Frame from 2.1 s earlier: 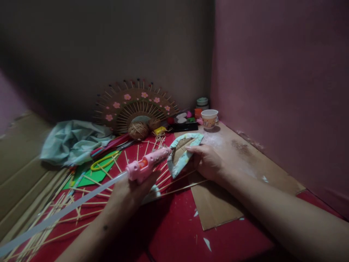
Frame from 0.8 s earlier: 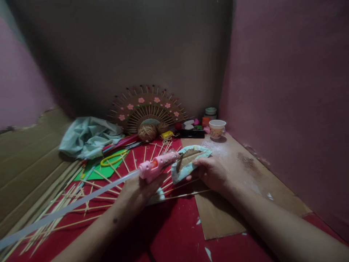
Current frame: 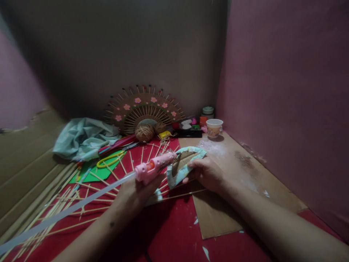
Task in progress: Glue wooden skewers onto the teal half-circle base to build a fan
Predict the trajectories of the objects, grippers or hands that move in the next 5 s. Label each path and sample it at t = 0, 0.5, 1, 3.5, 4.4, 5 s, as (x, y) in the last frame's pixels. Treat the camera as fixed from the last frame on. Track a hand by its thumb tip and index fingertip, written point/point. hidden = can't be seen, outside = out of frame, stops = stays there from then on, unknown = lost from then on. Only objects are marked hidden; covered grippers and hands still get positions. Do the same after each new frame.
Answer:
left hand: (168, 170)/(172, 156) (167, 171)/(170, 157) (168, 171)/(172, 156) (169, 173)/(170, 161) (169, 175)/(167, 166) (171, 174)/(172, 160)
right hand: (188, 166)/(183, 163) (188, 168)/(178, 162) (187, 170)/(176, 164) (184, 171)/(175, 161) stops

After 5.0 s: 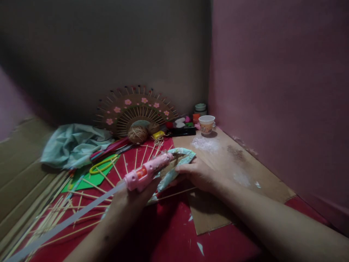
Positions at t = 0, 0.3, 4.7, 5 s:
pink hot glue gun: (146, 171) hidden (156, 177) (154, 177)

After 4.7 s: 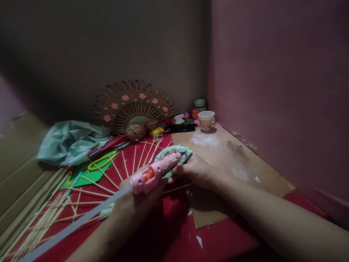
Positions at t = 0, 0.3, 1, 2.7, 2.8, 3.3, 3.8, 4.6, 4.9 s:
teal-edged cardboard half-circle: (173, 156) (175, 157) (173, 157) (173, 155) (173, 154) (173, 154) (174, 151) stops
right hand: (171, 174)/(165, 157) (171, 174)/(166, 157) (169, 174)/(165, 160) (174, 175)/(164, 155) (174, 174)/(164, 153) (174, 173)/(166, 154) (179, 170)/(167, 152) (178, 164)/(167, 148) (176, 168)/(167, 151)

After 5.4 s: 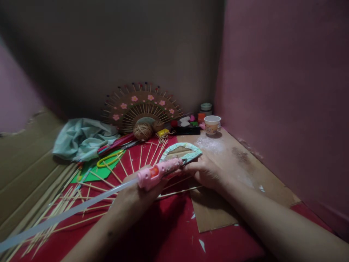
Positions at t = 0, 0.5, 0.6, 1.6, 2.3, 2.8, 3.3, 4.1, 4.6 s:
pink hot glue gun: (158, 172) (155, 171) (154, 172) (155, 171) (171, 169) (166, 170) (159, 170) (147, 171) (151, 172)
left hand: (164, 182)/(165, 175) (165, 180)/(169, 169) (165, 179)/(167, 169) (169, 178)/(174, 161) (181, 176)/(186, 162) (178, 179)/(179, 167) unknown

